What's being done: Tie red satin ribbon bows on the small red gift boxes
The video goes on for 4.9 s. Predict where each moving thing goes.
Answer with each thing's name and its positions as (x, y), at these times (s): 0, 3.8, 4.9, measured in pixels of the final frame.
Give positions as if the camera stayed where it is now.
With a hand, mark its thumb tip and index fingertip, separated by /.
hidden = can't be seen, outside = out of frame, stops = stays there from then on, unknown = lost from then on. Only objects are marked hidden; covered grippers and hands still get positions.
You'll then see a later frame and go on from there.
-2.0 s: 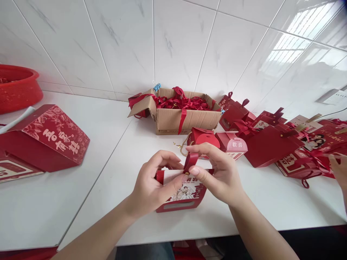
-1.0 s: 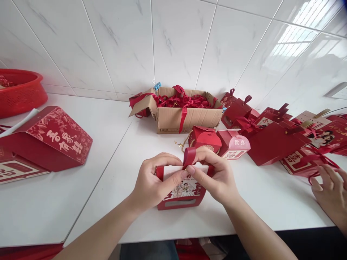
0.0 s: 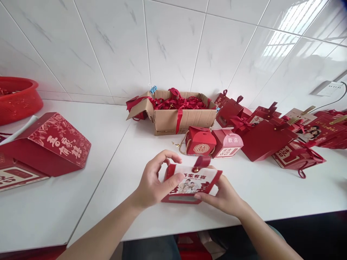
red gift box with white cartoon couple panel: (189, 183) (267, 139) (267, 139)
red floral gift box with gold characters: (53, 144) (177, 160) (179, 149)
small red gift box with cord handle: hidden (88, 143) (143, 136)
left hand: (181, 171)/(180, 164) (92, 143)/(69, 130) (170, 109)/(170, 106)
right hand: (197, 194)/(197, 173) (174, 181)/(188, 142) (188, 164)/(187, 144)

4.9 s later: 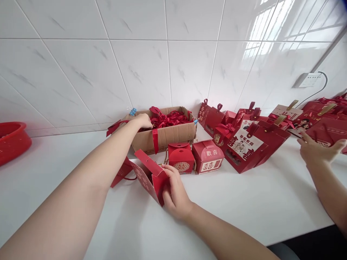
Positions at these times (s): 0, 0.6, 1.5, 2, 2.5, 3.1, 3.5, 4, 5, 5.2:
tan strap handle: hidden (151, 116) (116, 211) (126, 202) (128, 195) (129, 187) hidden hidden (116, 201) (116, 201)
dark red strap handle with flower end: hidden hidden outside (143, 258) (167, 221) (190, 183) (180, 193) (186, 196) (179, 184) (177, 184)
left hand: (151, 130)/(151, 127) (143, 108)/(145, 107) (114, 206)/(116, 202) (124, 202)/(129, 198) unknown
right hand: (165, 191)/(160, 170) (164, 187)/(159, 171) (160, 205)/(167, 186) outside/(133, 256) (164, 212)/(162, 199) (191, 170)/(189, 159) (181, 179)/(183, 170) (190, 182)/(190, 170) (183, 175)/(187, 168) (178, 179)/(180, 174)

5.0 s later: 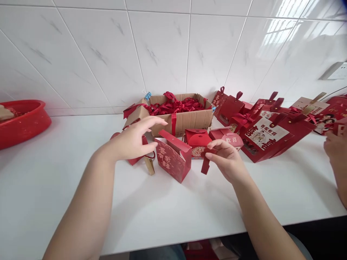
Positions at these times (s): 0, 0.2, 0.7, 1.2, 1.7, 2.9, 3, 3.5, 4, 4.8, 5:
red floral gift box with gold characters: (174, 157) (175, 156) (182, 159) (188, 164) (189, 165) (190, 164) (189, 165) stops
dark red strap handle with flower end: (207, 160) (200, 162) (210, 174) (210, 174) (210, 174) hidden hidden hidden hidden hidden hidden
left hand: (157, 142)/(166, 126) (169, 149)/(171, 134) (179, 154)/(174, 147) (172, 150)/(173, 148) (178, 154)/(180, 152) (183, 152)/(186, 149) (183, 152)/(189, 147) (193, 152)/(189, 154) stops
right hand: (207, 154)/(211, 149) (198, 159)/(199, 155) (197, 169)/(198, 156) (200, 158)/(208, 149) (198, 154)/(201, 153) (199, 153)/(193, 150) (199, 152)/(193, 150) (198, 154)/(200, 138) (196, 155)/(197, 150) stops

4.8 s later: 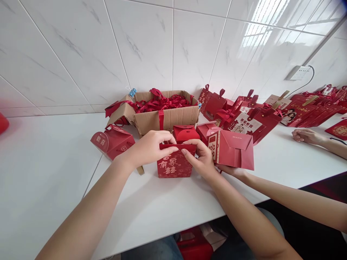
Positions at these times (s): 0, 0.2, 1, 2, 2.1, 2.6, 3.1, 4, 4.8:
red floral gift box with gold characters: (175, 161) (175, 161) (175, 161) (162, 157) (164, 158) (175, 159) (178, 164) (177, 169) (178, 167)
left hand: (178, 148)/(174, 151) (178, 148)/(174, 150) (178, 148)/(174, 151) (163, 143)/(160, 145) (166, 144)/(163, 145) (178, 151)/(174, 146) (189, 168)/(179, 154) (194, 172)/(181, 158) (193, 169)/(183, 156)
right hand: (184, 151)/(184, 145) (184, 151)/(184, 145) (183, 150)/(184, 145) (192, 162)/(195, 161) (195, 161)/(195, 162) (198, 155)/(198, 155) (194, 155)/(187, 158) (191, 156)/(189, 155) (193, 155)/(189, 155)

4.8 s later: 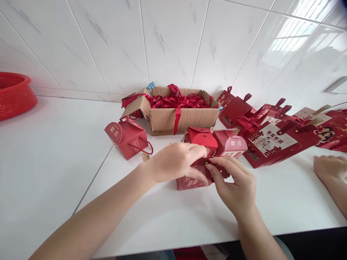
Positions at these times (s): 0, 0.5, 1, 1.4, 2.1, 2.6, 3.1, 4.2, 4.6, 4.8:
red floral gift box with gold characters: (194, 176) (202, 169) (205, 177) (202, 182) (214, 205) (213, 197) (214, 184) (209, 175) (196, 176) (193, 179)
dark red strap handle with flower end: (209, 172) (210, 178) (211, 186) (209, 189) (208, 212) (207, 207) (202, 195) (230, 179) (218, 175) (215, 177)
left hand: (213, 182)/(201, 163) (204, 171)/(204, 172) (206, 180)/(207, 176) (205, 173)/(202, 170) (204, 184)/(209, 200) (201, 182)/(207, 195) (199, 180)/(203, 192) (202, 174)/(200, 180) (202, 162)/(192, 160) (202, 163)/(191, 158)
right hand: (212, 164)/(209, 163) (210, 171)/(211, 175) (210, 175)/(212, 184) (240, 169)/(226, 170) (209, 186)/(211, 193) (231, 180)/(231, 190) (216, 198)/(204, 197) (241, 178)/(265, 179) (229, 185)/(230, 179) (233, 186)/(233, 187)

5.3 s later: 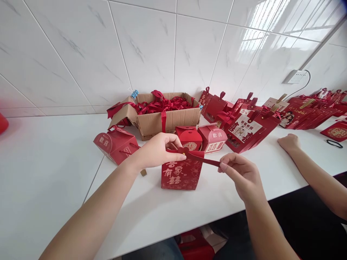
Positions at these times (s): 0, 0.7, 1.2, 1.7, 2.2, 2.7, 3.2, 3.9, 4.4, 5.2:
red floral gift box with gold characters: (181, 170) (194, 155) (197, 159) (195, 161) (195, 161) (195, 162) (196, 162) (189, 164) stops
dark red strap handle with flower end: (202, 159) (205, 126) (201, 157) (200, 155) (200, 155) (199, 155) (201, 157) (198, 157) (198, 156) (199, 152)
left hand: (189, 157)/(180, 153) (189, 161)/(188, 165) (187, 160)/(190, 168) (189, 160)/(190, 162) (189, 161)/(188, 162) (189, 160)/(187, 162) (189, 161)/(186, 163) (185, 155)/(185, 157) stops
right hand: (221, 163)/(222, 167) (198, 140)/(200, 139) (196, 157)/(192, 151) (195, 155)/(190, 152) (195, 154)/(191, 151) (196, 153)/(191, 151) (199, 157)/(193, 155) (195, 166)/(192, 156) (195, 158)/(191, 153) (191, 156)/(187, 151)

